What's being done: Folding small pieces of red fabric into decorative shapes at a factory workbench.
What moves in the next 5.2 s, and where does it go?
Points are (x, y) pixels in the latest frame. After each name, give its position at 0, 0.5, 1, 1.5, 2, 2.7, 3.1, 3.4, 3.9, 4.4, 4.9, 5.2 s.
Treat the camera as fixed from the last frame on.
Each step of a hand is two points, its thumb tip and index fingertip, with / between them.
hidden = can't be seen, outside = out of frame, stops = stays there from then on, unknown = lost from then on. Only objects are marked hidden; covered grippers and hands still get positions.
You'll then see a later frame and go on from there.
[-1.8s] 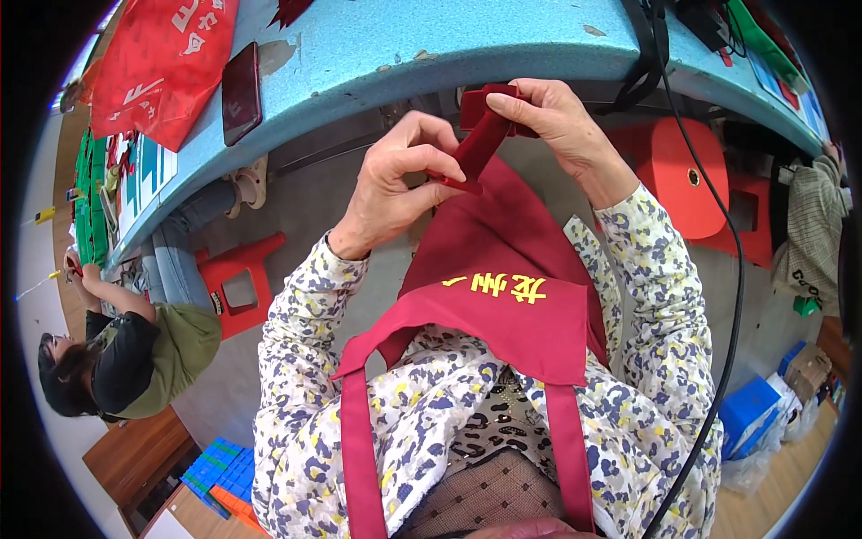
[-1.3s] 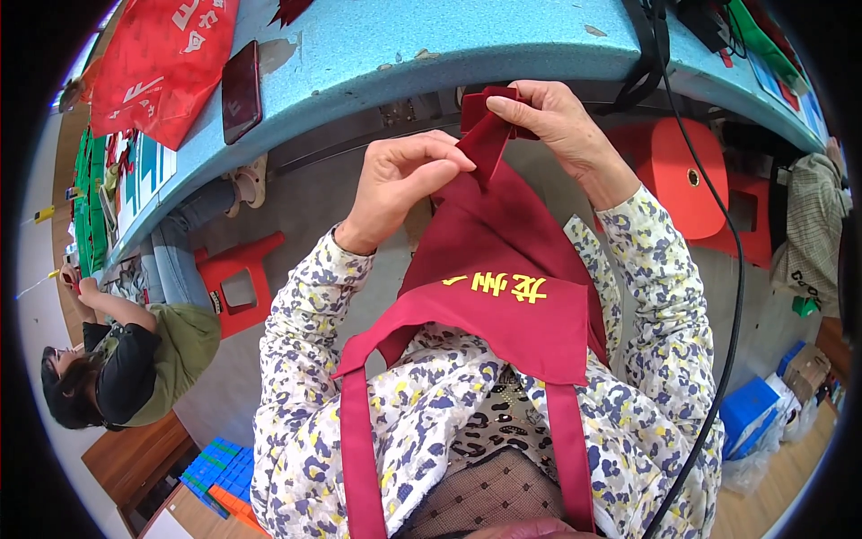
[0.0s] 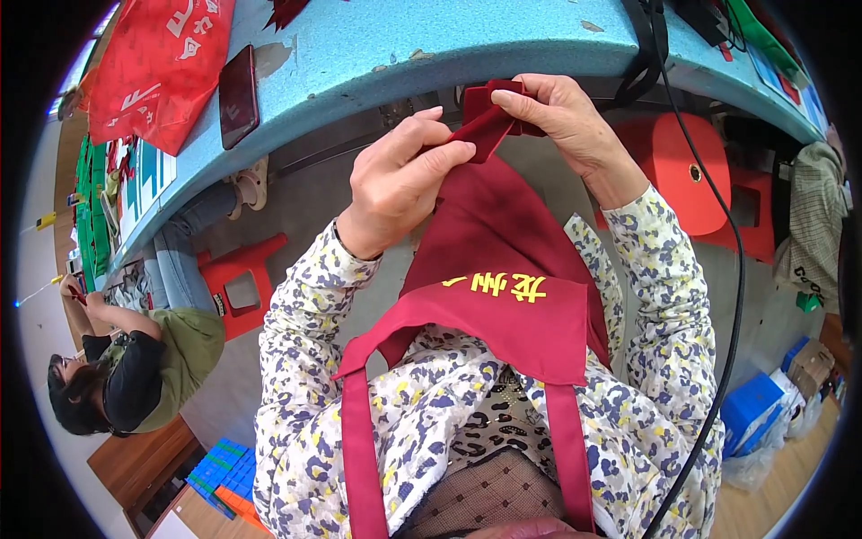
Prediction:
dark red velvet ribbon: (488, 123) (496, 115) (511, 101) (549, 79) (559, 95) (572, 81) (580, 48) (557, 45) (512, 36) outside outside outside
left hand: (447, 150)/(473, 139) (479, 151)/(490, 132) (516, 140)/(497, 111) (564, 130)/(545, 92) (568, 143)/(573, 108) (564, 115)/(568, 104) (580, 128)/(596, 105) (534, 65)/(536, 47) (494, 13)/(516, 15) (456, 20)/(471, 16) outside outside
right hand: (497, 97)/(491, 105) (502, 92)/(498, 106) (513, 79)/(505, 90) (541, 53)/(536, 79) (550, 73)/(540, 87) (577, 56)/(565, 75) (585, 24)/(574, 42) (569, 16)/(566, 39) (535, 3)/(533, 20) outside outside outside

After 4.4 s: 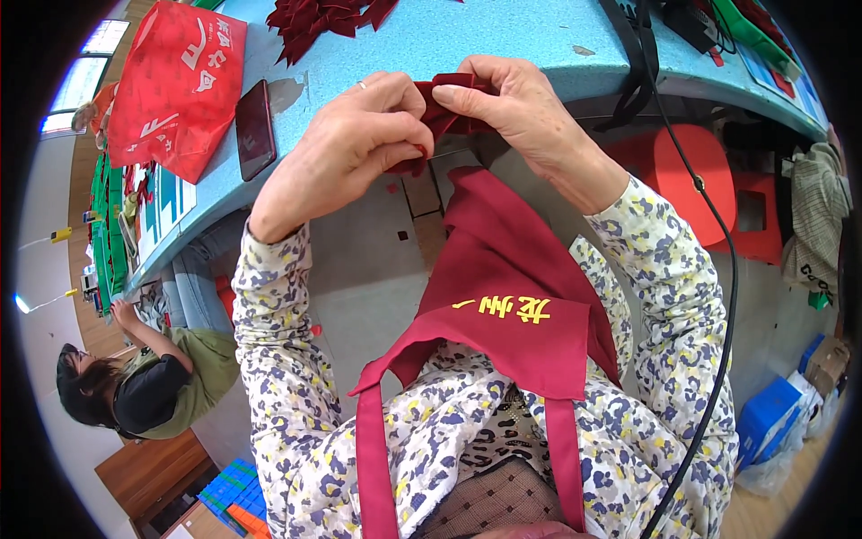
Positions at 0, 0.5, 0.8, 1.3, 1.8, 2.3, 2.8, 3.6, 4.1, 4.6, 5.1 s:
dark red velvet ribbon: (439, 116) (421, 102) (404, 97) (338, 76) (231, 88) (227, 120) (248, 128) (319, 119) (318, 124) (331, 126) (339, 132)
left hand: (410, 147)/(419, 144) (385, 135)/(388, 132) (370, 130)/(381, 123) (312, 91)/(313, 74) (208, 134)/(199, 115) (198, 139)/(194, 120) (231, 136)/(234, 122) (293, 122)/(300, 106) (298, 127)/(303, 110) (307, 128)/(318, 120) (304, 136)/(311, 125)
right hand: (439, 90)/(447, 103) (402, 77)/(416, 89) (387, 74)/(400, 87) (329, 35)/(337, 51) (226, 43)/(231, 54) (231, 75)/(241, 88) (244, 90)/(257, 101) (306, 88)/(320, 101) (305, 93)/(318, 99) (321, 92)/(330, 104) (344, 103)/(350, 114)

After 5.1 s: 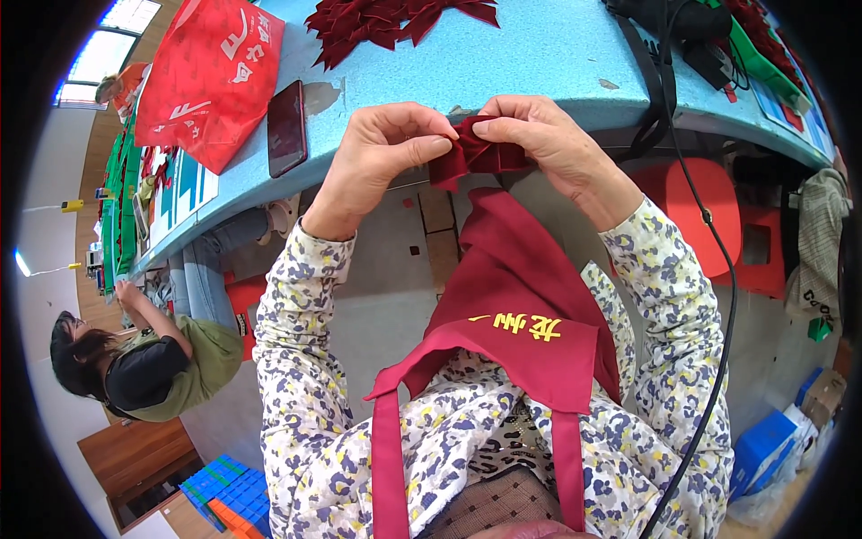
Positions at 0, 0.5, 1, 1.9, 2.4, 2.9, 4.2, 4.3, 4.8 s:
dark red velvet ribbon: (471, 150) (479, 156) (490, 169) (494, 172) (485, 173) (488, 172) (497, 175) (499, 175) (495, 168)
left hand: (446, 146)/(451, 139) (456, 143)/(463, 133) (471, 157)/(477, 146) (482, 156)/(488, 146) (475, 152)/(481, 143) (475, 149)/(481, 141) (486, 157)/(491, 149) (487, 158)/(492, 149) (480, 151)/(483, 144)
right hand: (479, 128)/(476, 137) (481, 136)/(477, 136) (490, 148)/(485, 147) (501, 148)/(497, 152) (493, 150)/(489, 155) (495, 151)/(492, 157) (501, 154)/(496, 157) (502, 154)/(496, 157) (515, 157)/(498, 153)

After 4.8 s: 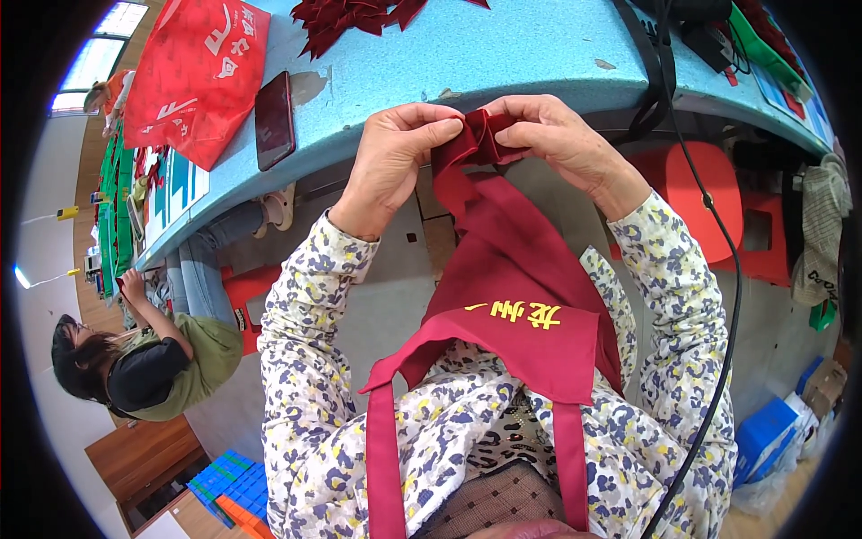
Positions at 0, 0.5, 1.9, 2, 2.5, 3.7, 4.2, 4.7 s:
dark red velvet ribbon: (474, 143) (484, 153) (492, 149) (493, 149) (495, 150) (504, 147) (509, 152) (528, 164)
left hand: (455, 125)/(459, 117) (465, 135)/(469, 125) (475, 125)/(482, 118) (476, 124)/(483, 117) (479, 126)/(485, 119) (486, 123)/(492, 116) (487, 131)/(494, 122) (507, 145)/(513, 134)
right hand: (496, 129)/(478, 126) (504, 147)/(490, 138) (510, 144)/(497, 137) (509, 145)/(498, 139) (513, 147)/(500, 141) (517, 148)/(502, 138) (522, 152)/(504, 137) (538, 158)/(515, 144)

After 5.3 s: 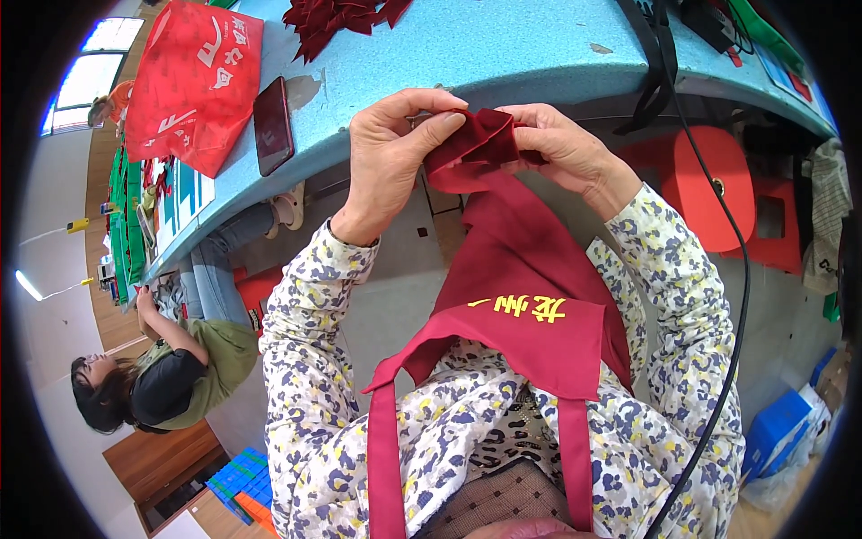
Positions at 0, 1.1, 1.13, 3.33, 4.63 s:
dark red velvet ribbon: (477, 146) (503, 139) (504, 139) (496, 150) (501, 115)
left hand: (456, 116)/(461, 105) (488, 128)/(494, 117) (488, 129)/(495, 119) (487, 142)/(499, 132) (481, 107)/(477, 97)
right hand: (501, 135)/(474, 127) (529, 122)/(495, 104) (529, 122)/(494, 104) (517, 133)/(487, 112) (524, 112)/(490, 91)

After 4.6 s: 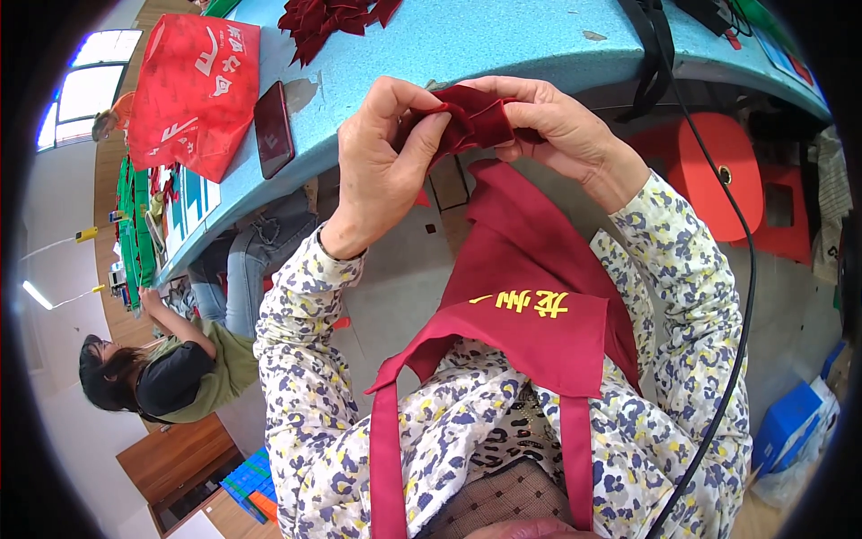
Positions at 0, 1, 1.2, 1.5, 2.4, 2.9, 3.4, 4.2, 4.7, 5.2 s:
dark red velvet ribbon: (467, 121) (460, 121) (455, 121) (456, 123) (448, 138) (449, 145) (447, 139) (441, 130) (433, 131) (420, 134)
right hand: (496, 115)/(456, 94) (473, 111)/(448, 92) (476, 118)/(447, 93) (470, 122)/(444, 93) (445, 133)/(427, 111) (443, 148)/(428, 120) (440, 146)/(425, 112) (432, 135)/(419, 104) (428, 139)/(417, 105) unknown

